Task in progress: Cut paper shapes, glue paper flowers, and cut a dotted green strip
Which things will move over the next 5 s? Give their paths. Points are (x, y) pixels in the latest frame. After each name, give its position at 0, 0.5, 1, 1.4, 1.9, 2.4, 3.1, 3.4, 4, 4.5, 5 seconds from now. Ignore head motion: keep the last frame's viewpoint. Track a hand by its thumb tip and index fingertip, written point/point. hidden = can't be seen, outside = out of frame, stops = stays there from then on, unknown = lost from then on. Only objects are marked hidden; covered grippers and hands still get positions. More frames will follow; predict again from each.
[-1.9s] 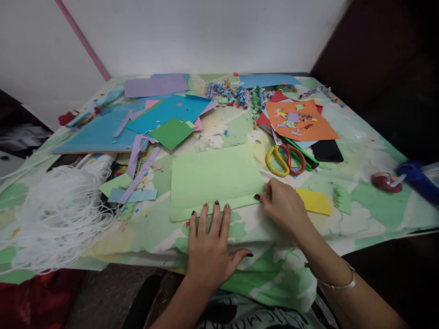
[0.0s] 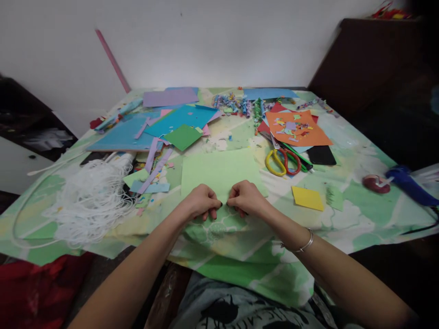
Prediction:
left hand: (219, 207)/(215, 210) (205, 209)/(201, 213) (189, 212)/(183, 217) (183, 212)/(173, 218) (185, 210)/(176, 217) (168, 212)/(157, 218) (199, 206)/(194, 212) (187, 210)/(179, 217) (179, 211)/(167, 220) (177, 211)/(166, 220) (187, 202)/(178, 212)
right hand: (231, 204)/(231, 207) (249, 201)/(248, 205) (264, 198)/(267, 201) (276, 194)/(278, 196) (216, 204)/(218, 207) (217, 203)/(221, 206) (228, 200)/(229, 202) (248, 196)/(251, 197) (262, 192)/(268, 193) (265, 192)/(269, 192) (300, 157)/(298, 154)

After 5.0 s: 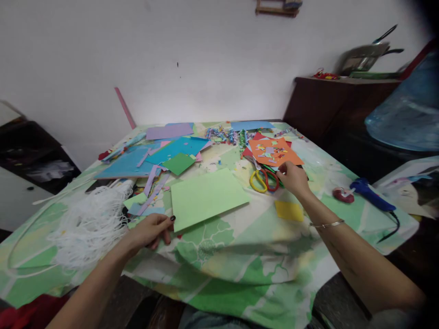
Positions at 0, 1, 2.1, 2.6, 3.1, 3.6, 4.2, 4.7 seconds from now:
light green paper sheet: (206, 197) (209, 198) (223, 204) (221, 203) (220, 204) stops
green utility knife: (272, 173) hidden (305, 228) (304, 225) (303, 224) (300, 225) (293, 226) (291, 227)
left hand: (179, 219)/(171, 231) (180, 228)/(179, 229) (227, 220)/(234, 214) (244, 226)/(257, 222) (243, 221)/(256, 220) stops

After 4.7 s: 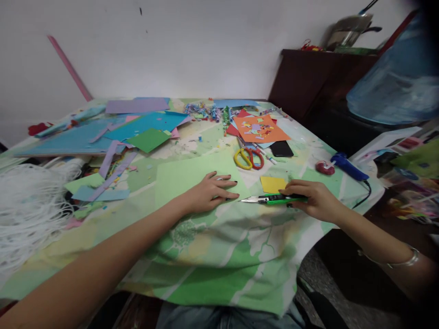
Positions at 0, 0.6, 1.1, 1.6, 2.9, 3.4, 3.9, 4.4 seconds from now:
green utility knife: (278, 199) (262, 203) (248, 205) (251, 199) (238, 198) (232, 200) stops
left hand: (225, 197)/(239, 199) (226, 197)/(238, 198) (225, 197)/(235, 200) (186, 208)/(200, 203) (188, 205)/(205, 204) (186, 204)/(205, 204) (187, 206)/(205, 203) (180, 207)/(202, 202)
right hand: (289, 201)/(279, 197) (276, 204)/(264, 200) (262, 207)/(250, 201) (263, 201)/(253, 196) (248, 198)/(238, 195) (244, 200)/(233, 197) stops

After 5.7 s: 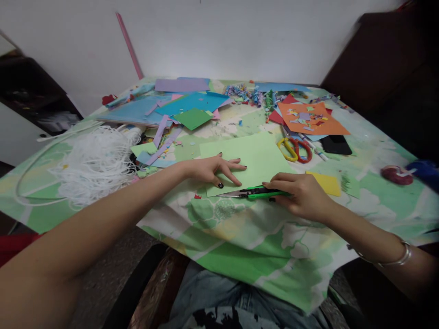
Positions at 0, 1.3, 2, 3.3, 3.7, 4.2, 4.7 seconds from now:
light green paper sheet: (244, 162) (245, 163) (246, 163) (239, 164) (238, 162) (238, 162) (235, 160)
green utility knife: (261, 193) (257, 198) (258, 199) (332, 192) (376, 182) (381, 186) (383, 187)
narrow light green paper strip: hidden hidden hidden (255, 184) (248, 185) (259, 123) (259, 122)
left hand: (220, 187)/(241, 187) (221, 187)/(239, 188) (221, 187)/(240, 188) (227, 199)/(231, 176) (220, 189)/(220, 179) (269, 124)/(254, 123) (273, 180)/(272, 179)
right hand: (277, 193)/(262, 187) (273, 201)/(260, 193) (274, 201)/(262, 193) (340, 207)/(339, 194) (383, 196)/(386, 186) (389, 200)/(391, 192) unknown

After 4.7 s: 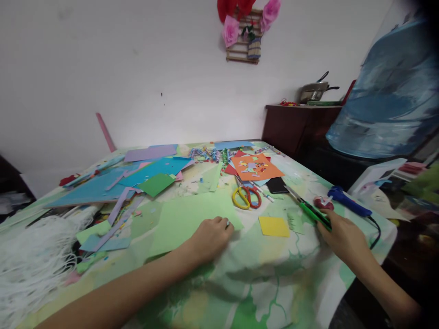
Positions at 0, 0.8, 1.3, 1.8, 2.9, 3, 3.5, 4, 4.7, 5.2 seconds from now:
left hand: (228, 235)/(229, 234) (168, 273)/(180, 268) (161, 259)/(168, 255) (169, 238)/(165, 244) (169, 239)/(155, 250) (169, 239)/(155, 250) (170, 241)/(184, 225) (199, 263)/(199, 237) (182, 244)/(194, 231) (178, 247)/(194, 233)

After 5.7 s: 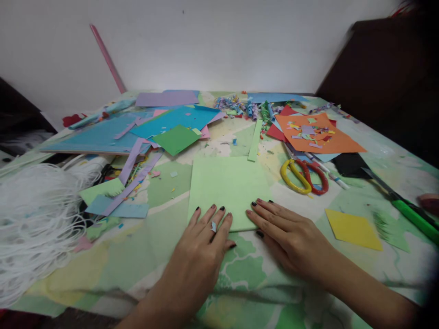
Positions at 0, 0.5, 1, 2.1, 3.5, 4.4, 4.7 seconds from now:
light green paper sheet: (229, 192) (231, 193) (233, 193) (234, 197) (271, 175) (263, 195) (243, 185)
left hand: (229, 243)/(235, 218) (246, 270)/(242, 222) (250, 293)/(235, 224) (187, 269)/(200, 239) (271, 261)/(254, 246) (269, 257)/(253, 248) (258, 255)/(249, 257)
right hand: (265, 232)/(244, 215) (257, 243)/(242, 217) (244, 260)/(236, 227) (297, 244)/(281, 230) (323, 241)/(326, 207) (275, 272)/(270, 277) (299, 258)/(294, 257)

